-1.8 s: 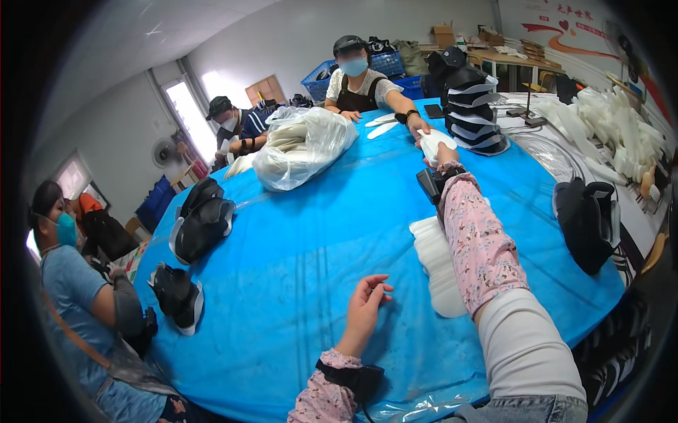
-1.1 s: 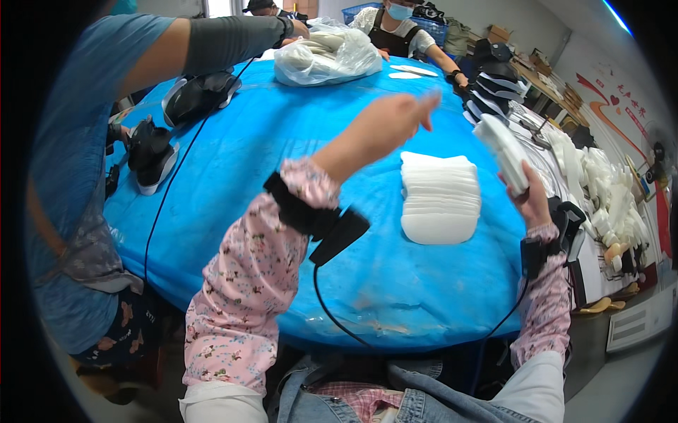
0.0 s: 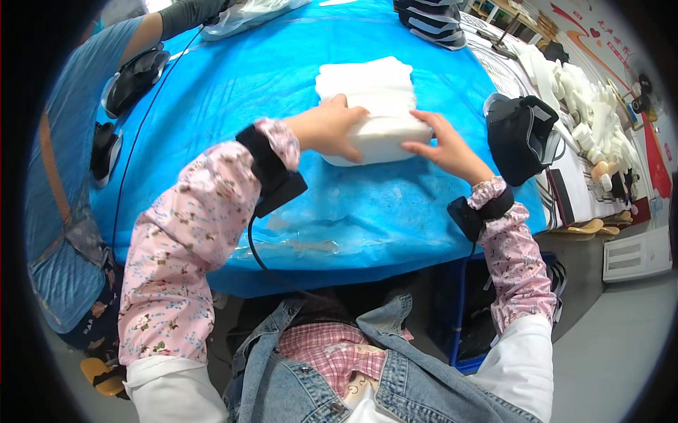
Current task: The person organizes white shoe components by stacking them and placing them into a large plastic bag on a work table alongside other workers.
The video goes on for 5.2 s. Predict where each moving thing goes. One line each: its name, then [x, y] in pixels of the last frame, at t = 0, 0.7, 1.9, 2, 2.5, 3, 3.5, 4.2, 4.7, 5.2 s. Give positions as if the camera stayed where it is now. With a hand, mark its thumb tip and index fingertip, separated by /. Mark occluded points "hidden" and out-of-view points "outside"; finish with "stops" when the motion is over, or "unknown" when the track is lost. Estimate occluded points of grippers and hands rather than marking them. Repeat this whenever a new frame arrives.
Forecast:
left hand: [355, 163]/[358, 122] [326, 65]/[345, 76] [274, 203]/[271, 169] [272, 203]/[266, 171] [275, 193]/[271, 167] [285, 190]/[280, 165] [289, 198]/[278, 168] [296, 123]/[301, 130] stops
right hand: [406, 152]/[411, 115] [398, 138]/[430, 98] [423, 195]/[440, 167] [423, 190]/[438, 164] [425, 184]/[438, 161] [437, 186]/[448, 166] [441, 190]/[445, 173] [446, 192]/[447, 175] [454, 95]/[442, 90] [446, 106]/[427, 100]

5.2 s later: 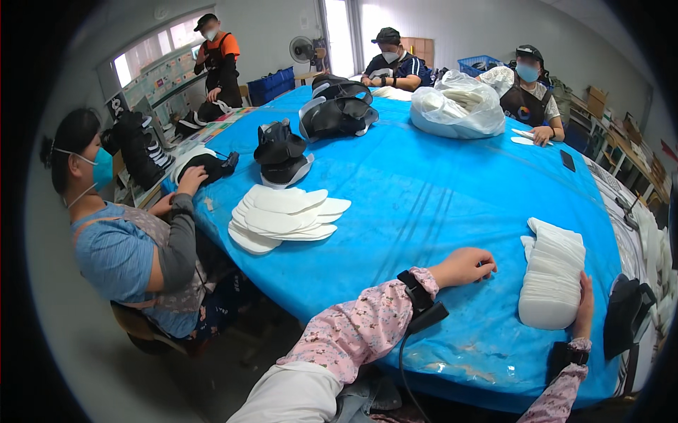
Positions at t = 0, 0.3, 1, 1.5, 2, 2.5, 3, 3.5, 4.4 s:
left hand: [494, 266]/[492, 271] [493, 269]/[493, 272] [413, 282]/[421, 272] [412, 287]/[417, 269] [173, 253]/[143, 255] [342, 248]/[343, 228] [436, 201]/[462, 199] [240, 209]/[222, 196] [254, 196]/[259, 215]
right hand: [591, 282]/[579, 271] [590, 283]/[580, 272] [588, 276]/[579, 265] [585, 277]/[580, 265] [586, 275]/[578, 264] [584, 275]/[577, 264] [612, 295]/[600, 283] [464, 260]/[463, 225] [278, 256]/[280, 205]

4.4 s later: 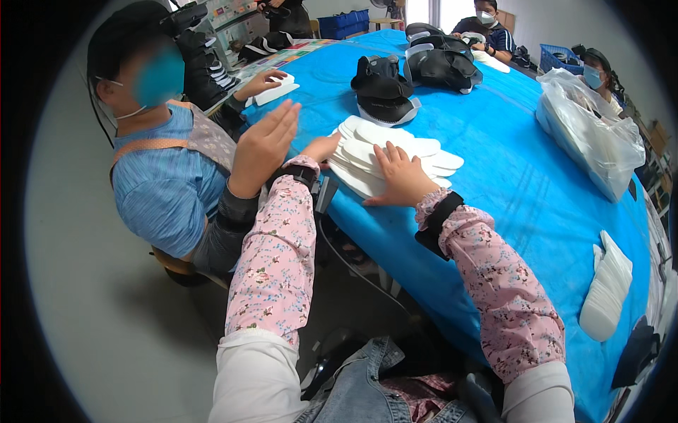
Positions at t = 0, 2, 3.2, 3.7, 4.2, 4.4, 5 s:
large bunch of white insoles: [387, 151] [392, 156] [480, 129] [534, 172] [523, 162] [520, 163] [514, 185]
left hand: [343, 129]/[340, 151] [350, 147]/[352, 141] [426, 147]/[399, 113] [500, 207]/[511, 182] [502, 195]/[500, 130] [510, 191]/[491, 128] [496, 193]/[494, 159]
right hand: [370, 203]/[381, 146] [376, 189]/[377, 151] [481, 145]/[481, 134] [507, 202]/[512, 170] [514, 198]/[509, 152] [523, 190]/[526, 147] [523, 180]/[511, 176]

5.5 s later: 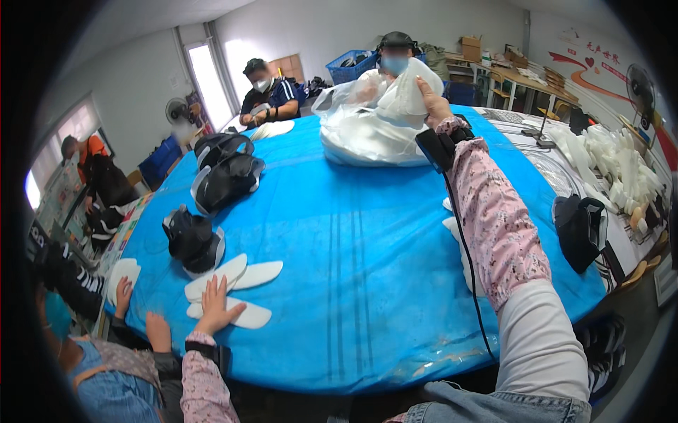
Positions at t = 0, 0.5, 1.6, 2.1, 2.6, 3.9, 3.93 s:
large bunch of white insoles: [408, 95] [386, 89] [399, 119] hidden hidden hidden hidden
thin bunch of white insoles: [218, 279] [218, 279] [218, 282] [209, 275] [229, 271] [393, 276] [393, 279]
single white insole: [257, 275] [257, 275] [257, 275] [257, 275] [268, 242] hidden hidden
left hand: [243, 309]/[221, 278] [223, 313]/[207, 286] [230, 309]/[212, 278] [219, 287]/[206, 278] [242, 275]/[226, 272] [165, 189]/[151, 187] [161, 189]/[146, 188]
right hand: [416, 77]/[411, 84] [386, 82]/[389, 99] [397, 123]/[407, 126] [321, 189]/[318, 177] [275, 268]/[280, 257] [375, 247]/[370, 260] [378, 251]/[372, 263]

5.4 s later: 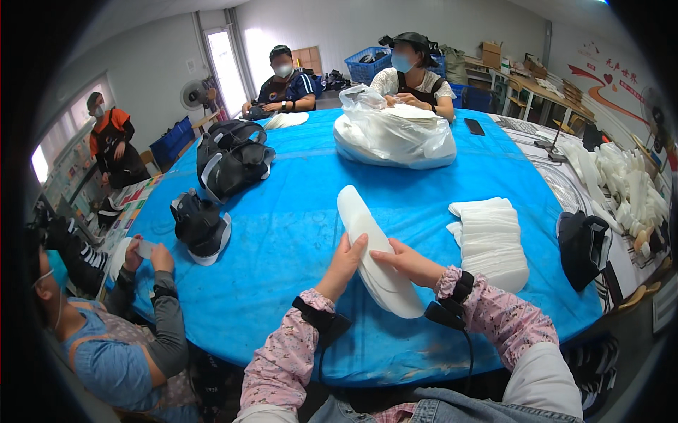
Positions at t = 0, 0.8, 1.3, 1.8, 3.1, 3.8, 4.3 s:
thin bunch of white insoles: [376, 254] [352, 238] [339, 248] [338, 251] [390, 116] hidden hidden
left hand: [362, 235]/[364, 231] [354, 237]/[340, 216] [321, 232]/[323, 225] [316, 233]/[327, 223] [325, 244]/[335, 238] [341, 242]/[348, 236] unknown
right hand: [374, 252]/[372, 248] [360, 261]/[365, 235] [390, 188]/[382, 186] [343, 237]/[345, 245] [401, 135]/[405, 116] [397, 134]/[401, 128] [440, 144]/[440, 135]

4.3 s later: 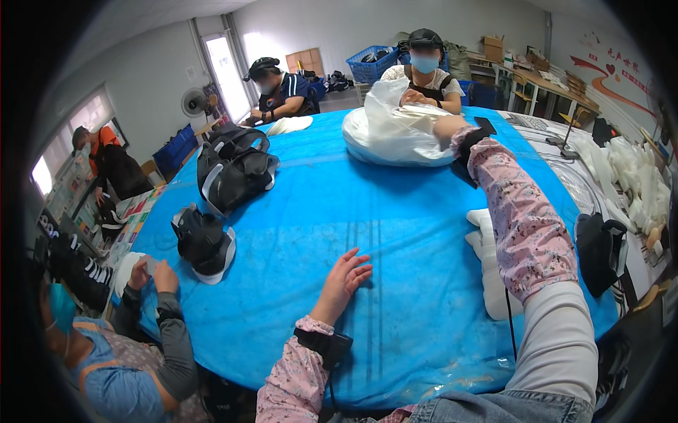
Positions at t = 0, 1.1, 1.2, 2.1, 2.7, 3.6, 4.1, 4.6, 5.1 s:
large plastic bag of insoles: [398, 131] [390, 137] [398, 137] [400, 141] [403, 138] [409, 133] [420, 136] [427, 134] [424, 131]
right hand: [444, 147]/[443, 138] [449, 139]/[449, 140] [454, 128]/[454, 128] [433, 139]/[427, 132] [439, 138]/[435, 134] [418, 139]/[419, 117] [433, 164]/[434, 153] [430, 147]/[431, 147] [433, 130]/[432, 130]

